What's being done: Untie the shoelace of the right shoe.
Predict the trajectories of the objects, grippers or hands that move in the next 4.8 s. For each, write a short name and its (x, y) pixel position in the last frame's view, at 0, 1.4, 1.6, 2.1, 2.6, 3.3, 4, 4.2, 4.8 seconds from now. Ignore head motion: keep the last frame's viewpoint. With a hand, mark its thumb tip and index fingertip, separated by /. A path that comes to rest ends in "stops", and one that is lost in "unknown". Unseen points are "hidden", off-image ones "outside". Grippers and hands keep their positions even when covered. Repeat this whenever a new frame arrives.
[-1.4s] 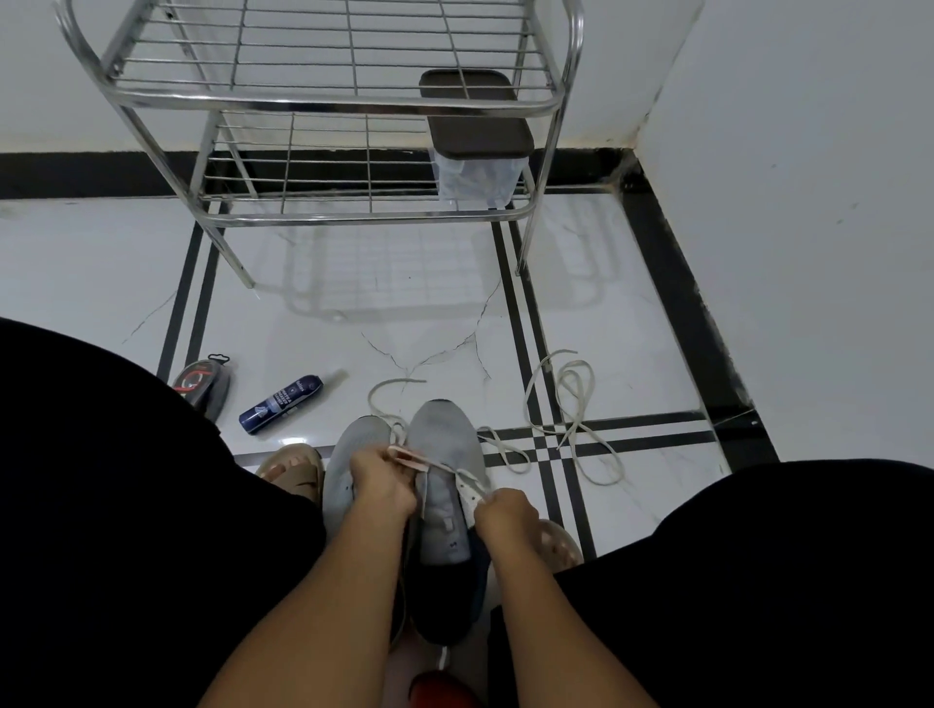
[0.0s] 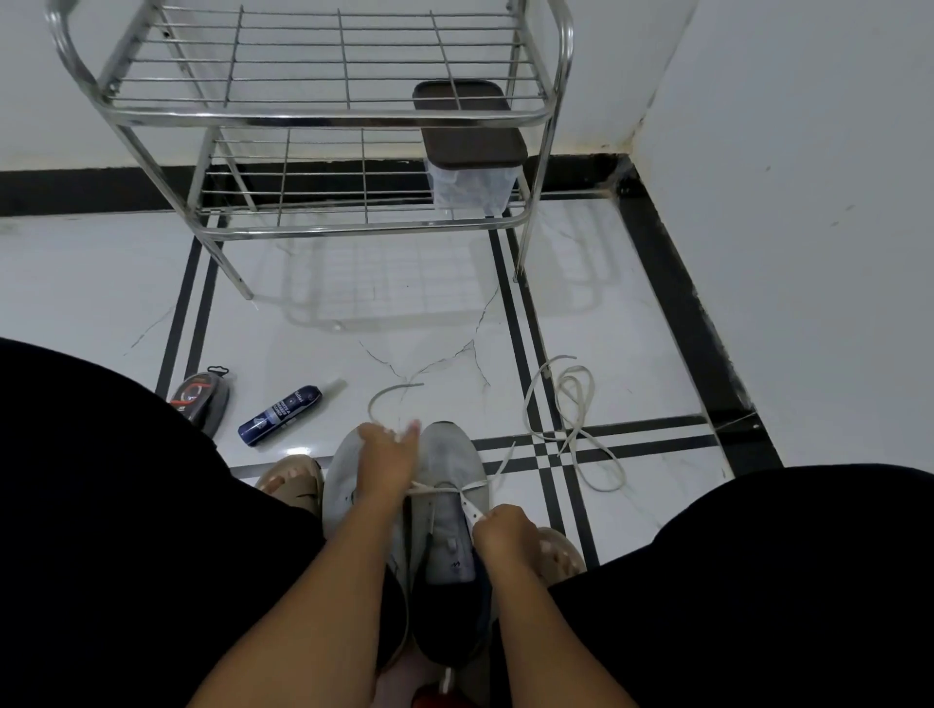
grey sneaker: (450, 533) (459, 545) (457, 546) (451, 552) (459, 548) (456, 552) (453, 552) (455, 543) (468, 538)
off-white shoelace: (423, 482) (417, 463) (426, 436) (417, 451) (511, 458) (467, 475) (477, 471) (486, 461) (497, 479)
left hand: (403, 427)/(393, 435) (408, 389)/(396, 392) (425, 436)/(417, 445) (433, 496)/(412, 493) (427, 502)/(413, 494) (432, 497)/(422, 500) (433, 500)/(427, 506) (435, 492)/(432, 500) (437, 482)/(441, 478)
right hand: (490, 523)/(486, 524) (495, 533)/(496, 530) (491, 490)/(481, 481) (454, 503)/(441, 501) (601, 417)/(600, 398) (512, 452)/(514, 443) (476, 479)/(476, 481) (493, 458)/(500, 455) (518, 493)/(523, 484)

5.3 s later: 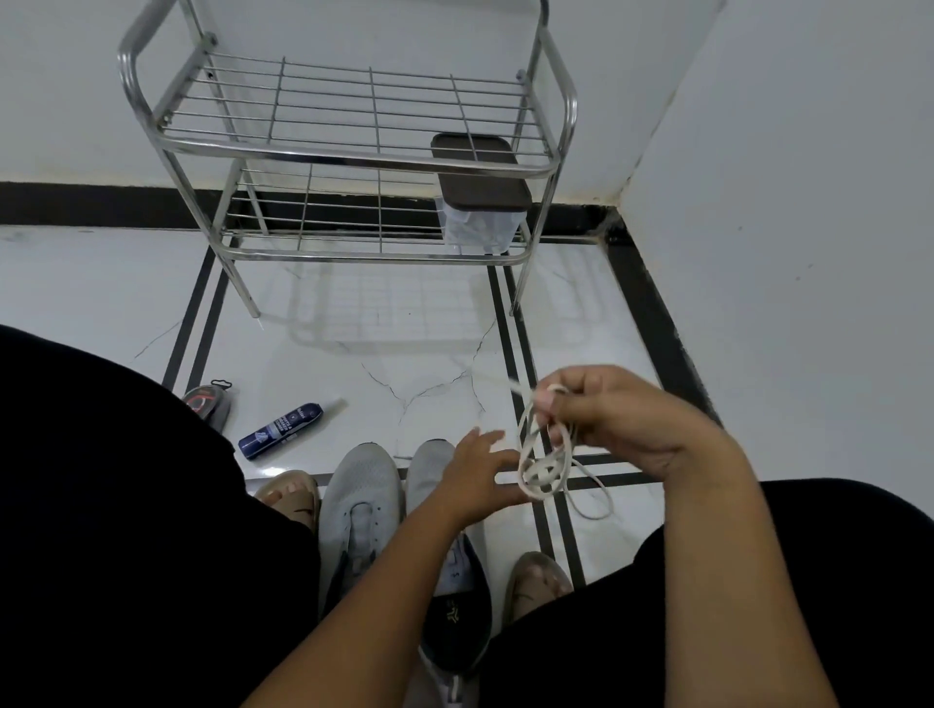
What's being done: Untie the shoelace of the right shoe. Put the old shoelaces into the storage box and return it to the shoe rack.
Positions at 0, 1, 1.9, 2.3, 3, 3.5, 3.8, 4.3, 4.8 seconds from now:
grey sneaker: (452, 562) (452, 562) (452, 562) (452, 562) (452, 562) (449, 553) (449, 500) (444, 418) (461, 461)
grey sneaker: (359, 533) (359, 533) (359, 533) (359, 533) (359, 533) (365, 551) (373, 504) (379, 431) (374, 407)
off-white shoelace: (546, 445) (480, 394) (484, 514) (449, 489) (548, 409) (536, 445) stops
left hand: (534, 493)/(527, 461) (479, 332)/(482, 333) (450, 454)/(461, 463) (448, 417)/(457, 430) (381, 478)/(374, 465) (363, 527)/(344, 544) (352, 488)/(347, 498) (344, 459)/(350, 462) (445, 410)/(441, 386)
right hand: (531, 400)/(529, 407) (413, 439)/(446, 411) (487, 490)/(490, 488) (419, 502)/(417, 498) (558, 413)/(565, 394) (456, 564)/(479, 557) (477, 493)/(478, 492) (485, 466)/(479, 465) (493, 245)/(489, 228)

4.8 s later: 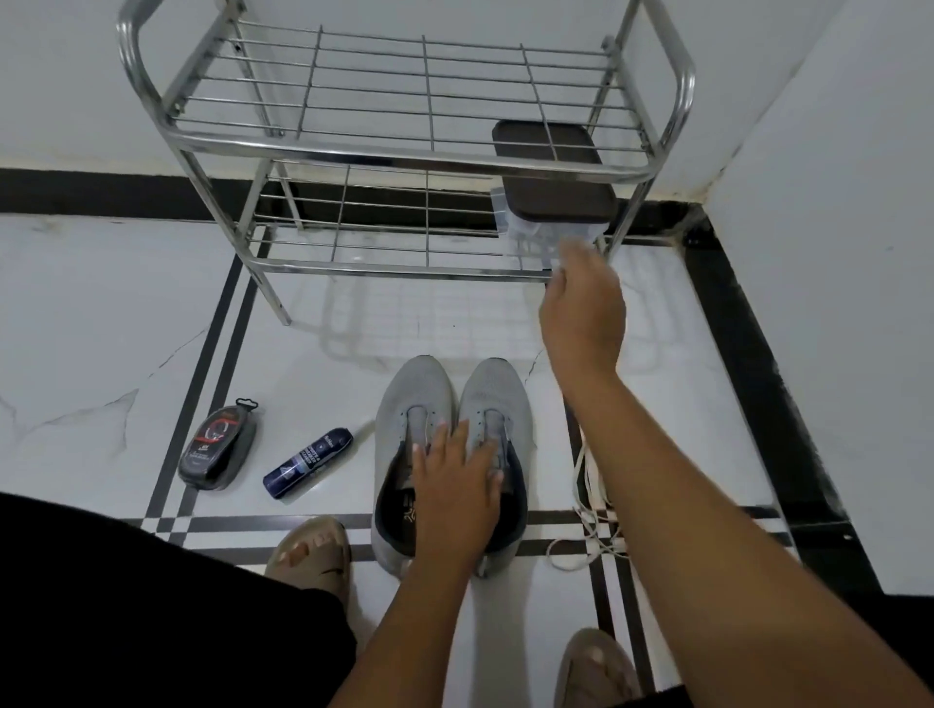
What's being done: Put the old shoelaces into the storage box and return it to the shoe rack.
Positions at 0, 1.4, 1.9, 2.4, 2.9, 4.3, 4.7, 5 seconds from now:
clear plastic storage box: (549, 231) (526, 465) (536, 426) (482, 428) (557, 454) (520, 396) (551, 407) (575, 416)
dark brown box lid: (553, 172) (601, 410) (617, 383) (604, 482) (725, 550) (733, 531) (730, 542) (666, 486)
bunch of white shoelaces: hidden (605, 617) (585, 487) (543, 475) (602, 472) (628, 462) (684, 479) (684, 479)
left hand: (495, 464)/(490, 431) (507, 475)/(534, 476) (497, 472)/(478, 419) (462, 412)/(429, 401) (533, 419)/(498, 409) (504, 352)/(487, 356) unknown
right hand: (570, 271)/(564, 248) (698, 406)/(656, 430) (637, 428)/(645, 432) (630, 521)/(636, 520) (772, 537)/(795, 561) (587, 484)/(582, 442) (690, 547)/(789, 551) (622, 506)/(643, 481)

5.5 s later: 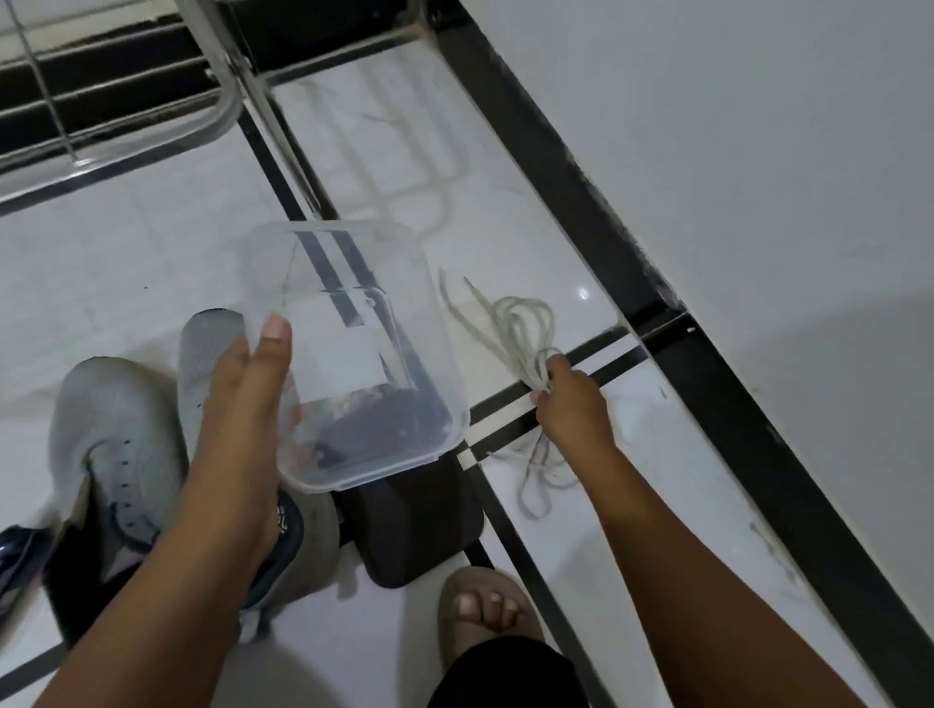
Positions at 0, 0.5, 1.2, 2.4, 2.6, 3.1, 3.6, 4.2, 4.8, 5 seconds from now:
off-white shoelace: (525, 372) (427, 399) (275, 367) hidden hidden hidden hidden hidden hidden hidden
off-white shoelace: (534, 382) (442, 399) (280, 372) hidden hidden hidden hidden hidden hidden hidden
clear plastic storage box: (358, 355) (462, 371) (260, 350) (529, 422) (523, 424) (520, 424) (526, 471) (531, 481) (528, 483) (531, 491)
dark brown box lid: (409, 504) (409, 504) (407, 493) (546, 408) (536, 410) (529, 413) (535, 469) (542, 471) (534, 480) (535, 487)
left hand: (268, 319)/(294, 313) (418, 322)/(420, 310) (165, 345)/(260, 335) (483, 370)/(501, 390) (500, 425)/(488, 385) (519, 488)/(488, 424) (476, 340)/(491, 372) (450, 408)/(440, 403) (509, 520)/(478, 493) (490, 547)/(484, 489)
right hand: (534, 398)/(545, 374) (451, 346)/(448, 332) (446, 459)/(459, 449) (604, 380)/(605, 363) (595, 387)/(586, 384) (586, 392)/(578, 408) (533, 304)/(534, 370) (600, 342)/(561, 384) (601, 465)/(582, 471) (599, 525)/(584, 492)

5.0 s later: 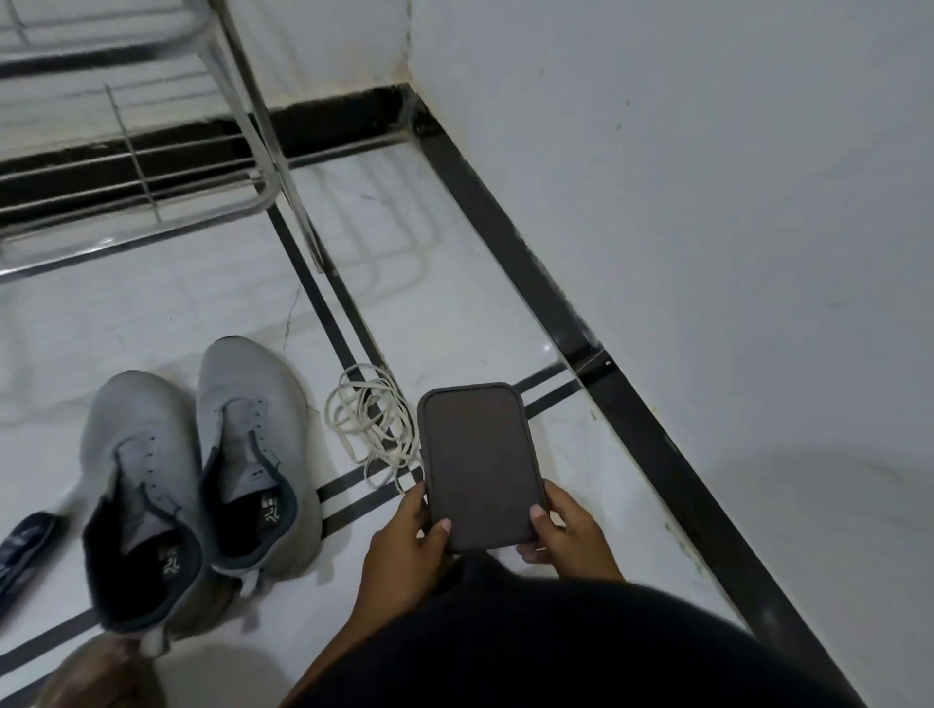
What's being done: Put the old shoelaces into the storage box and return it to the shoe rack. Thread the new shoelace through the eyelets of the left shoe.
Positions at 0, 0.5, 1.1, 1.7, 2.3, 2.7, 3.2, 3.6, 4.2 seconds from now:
clear plastic storage box: (480, 479) (212, 324) (113, 133) (125, 130) (135, 149) stops
dark brown box lid: (480, 467) (182, 257) (69, 47) (87, 57) stops
bunch of white shoelaces: (374, 423) (374, 423) (374, 423) (374, 423) (420, 416) (435, 421) (386, 394) (365, 431) (282, 542)
left hand: (446, 524)/(443, 475) (78, 333)/(105, 326) outside (15, 112)/(24, 112) (215, 482)/(186, 462) (248, 516)/(215, 492) (270, 409)/(271, 395) (218, 383)/(239, 375) (11, 466)/(72, 408)
right hand: (532, 504)/(521, 481) (286, 280)/(277, 251) (167, 88)/(174, 81) (178, 78)/(191, 87) (444, 470)/(423, 429) (462, 472)/(446, 462) (426, 296)/(428, 287) (369, 289)/(341, 290) (112, 498)/(99, 491)

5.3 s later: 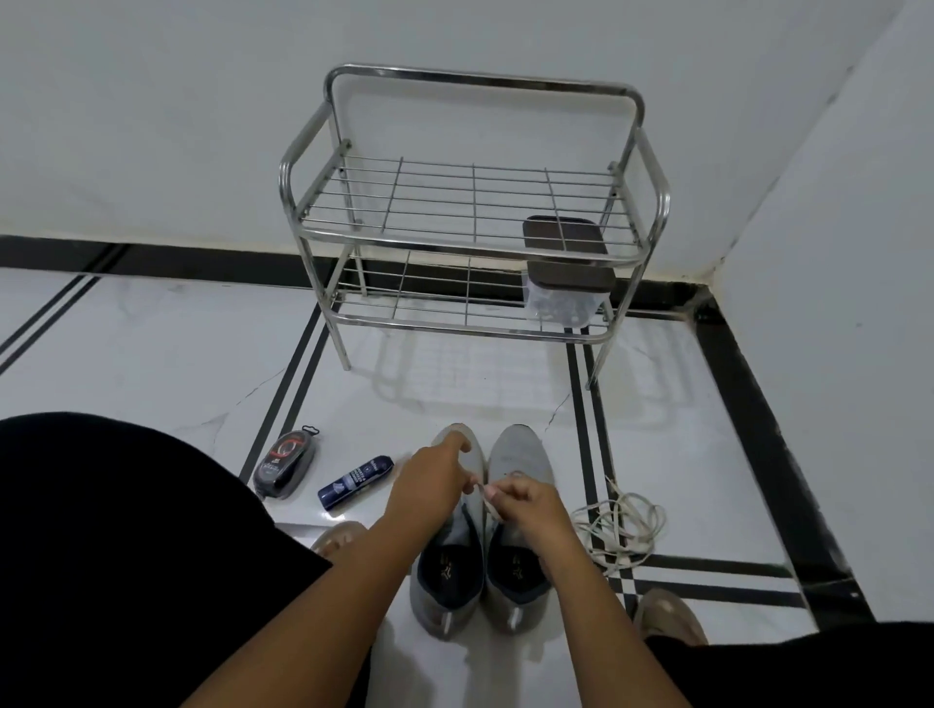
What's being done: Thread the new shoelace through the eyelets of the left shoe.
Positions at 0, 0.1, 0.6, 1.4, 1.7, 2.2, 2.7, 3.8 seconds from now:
grey sneaker: (518, 533) (518, 533) (520, 528) (548, 557) stops
grey sneaker: (450, 540) (450, 540) (448, 530) (451, 595) (448, 602) (450, 609) (454, 608) (458, 612)
left hand: (463, 471)/(466, 447) (463, 474)/(465, 456) (437, 551)/(443, 533) (436, 527)/(417, 542) (423, 535)/(424, 549) (424, 539)/(428, 552) (424, 541)/(433, 547) (433, 547)/(441, 556)
right hand: (482, 488)/(481, 491) (484, 497)/(482, 507) (557, 556)/(560, 552) (459, 492)/(456, 495) (440, 534)/(436, 541) (448, 539)/(446, 548) (448, 548)/(442, 552) (453, 538)/(443, 539)

